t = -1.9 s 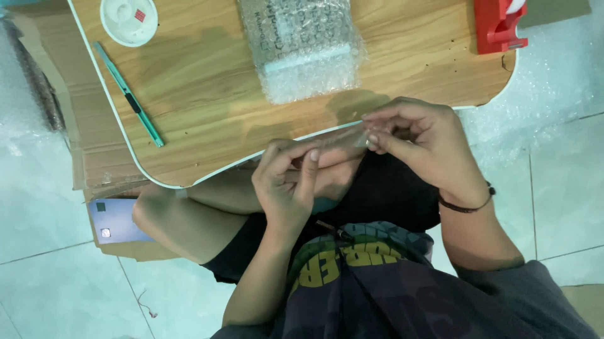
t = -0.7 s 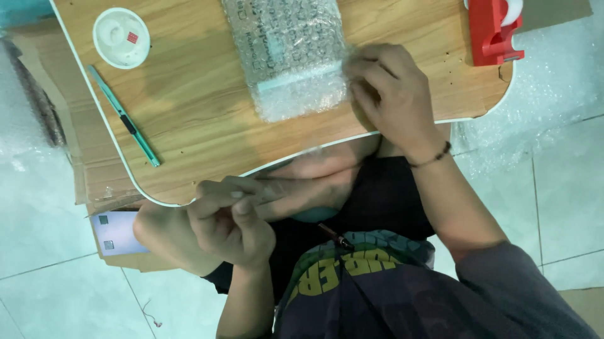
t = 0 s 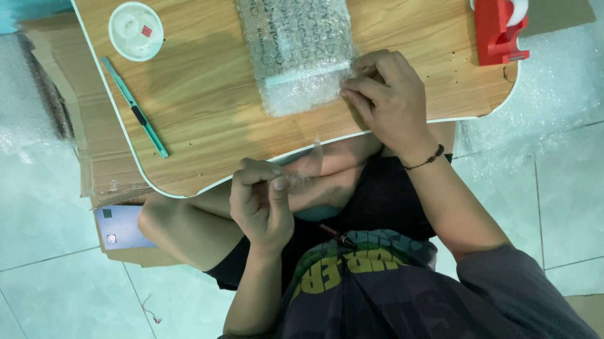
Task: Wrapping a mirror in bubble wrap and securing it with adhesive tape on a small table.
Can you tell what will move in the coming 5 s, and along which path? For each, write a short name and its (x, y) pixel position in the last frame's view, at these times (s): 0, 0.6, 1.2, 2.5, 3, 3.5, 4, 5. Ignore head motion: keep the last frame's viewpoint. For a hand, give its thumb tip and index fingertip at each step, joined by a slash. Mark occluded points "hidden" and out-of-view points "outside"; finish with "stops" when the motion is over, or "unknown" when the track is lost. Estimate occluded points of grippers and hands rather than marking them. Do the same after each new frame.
strip of clear tape: (306, 166) (312, 172) (340, 172) (321, 115) (315, 111) (313, 108) (315, 112) (322, 121)
left hand: (282, 176)/(276, 176) (293, 178)/(286, 179) (305, 166)/(310, 167) (276, 119)/(265, 115) (272, 113)/(261, 122) (280, 113)/(268, 119) (279, 112)/(267, 120) (288, 116)/(266, 115)
right hand: (343, 88)/(345, 84) (340, 90)/(342, 72) (367, 178)/(334, 129) (355, 98)/(358, 103) (347, 92)/(353, 96) (343, 92)/(353, 95) (341, 90)/(358, 94) (342, 100)/(362, 87)

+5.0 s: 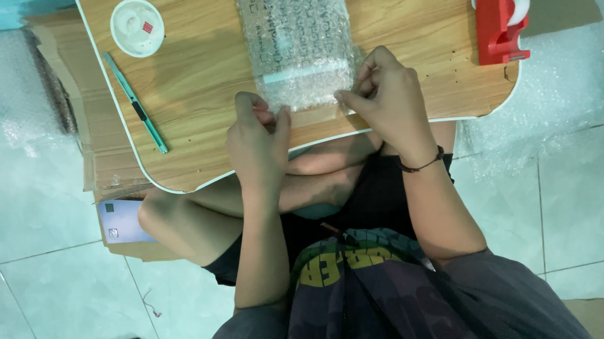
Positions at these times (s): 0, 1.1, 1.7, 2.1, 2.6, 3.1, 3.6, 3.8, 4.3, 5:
bubble-wrapped mirror: (298, 49) (303, 35) (309, 34) (329, 31) (258, 42) (278, 67) (293, 81) (297, 80) (309, 73) (326, 86)
strip of clear tape: (313, 111) (304, 163) stops
left hand: (285, 110)/(263, 109) (268, 73)/(266, 79) (286, 94)/(276, 73) (239, 65)/(252, 42) (249, 51)/(266, 47) (250, 74)/(218, 39) (241, 137)/(261, 95) (257, 134)/(270, 94) (278, 96)/(273, 55) (281, 150)/(298, 129)
right hand: (340, 95)/(359, 82) (357, 21)/(364, 58) (349, 15)/(348, 34) (355, 11)/(383, 3) (287, 55)/(295, 39) (368, 143)/(366, 110) (341, 140)/(342, 117) (350, 146)/(359, 98) (391, 62)/(390, 31) (377, 135)/(381, 118)

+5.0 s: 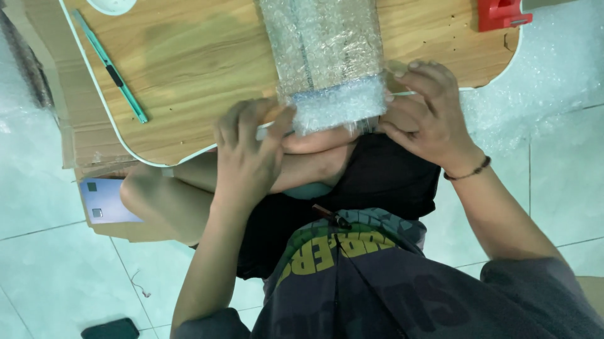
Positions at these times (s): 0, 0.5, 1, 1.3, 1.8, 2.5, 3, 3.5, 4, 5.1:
bubble-wrapped mirror: (326, 55) (319, 57) (322, 58) (321, 58) (324, 55) (326, 53) (325, 54) (322, 49) (323, 44) (325, 29)
strip of clear tape: (340, 131) (333, 133) (335, 132) (336, 133) (335, 132) (335, 131) (339, 128) (338, 128) (340, 123) (342, 96)
left hand: (278, 128)/(296, 105) (298, 134)/(270, 112) (304, 115)/(258, 102) (309, 134)/(281, 109) (287, 104)/(280, 109) (278, 116)/(294, 98) (296, 114)/(301, 96) (297, 119)/(299, 106) (303, 114)/(308, 111) (303, 104)/(303, 106)
right hand: (378, 114)/(383, 94) (362, 118)/(374, 99) (364, 116)/(363, 100) (367, 111)/(368, 100) (371, 107)/(373, 101) (370, 107)/(369, 104) (369, 105)/(370, 99) (371, 103)/(367, 98) (373, 104)/(369, 98) (381, 83)/(372, 93)

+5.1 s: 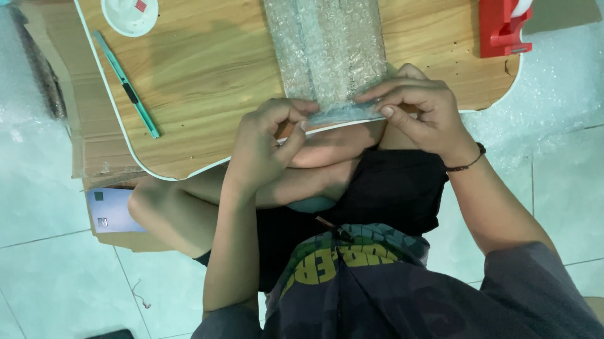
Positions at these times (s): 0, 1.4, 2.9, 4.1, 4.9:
bubble-wrapped mirror: (327, 55) (321, 54) (315, 46) (316, 43) (315, 41)
strip of clear tape: (343, 118) (349, 111) (340, 92) (334, 90) (334, 85)
left hand: (305, 125)/(305, 127) (312, 119)/(311, 120) (297, 95)/(292, 96) (292, 88)/(292, 99) (292, 91)/(293, 102)
right hand: (380, 105)/(372, 114) (380, 89)/(373, 101) (379, 100)/(368, 82) (362, 102)/(367, 81) (367, 81)/(367, 86)

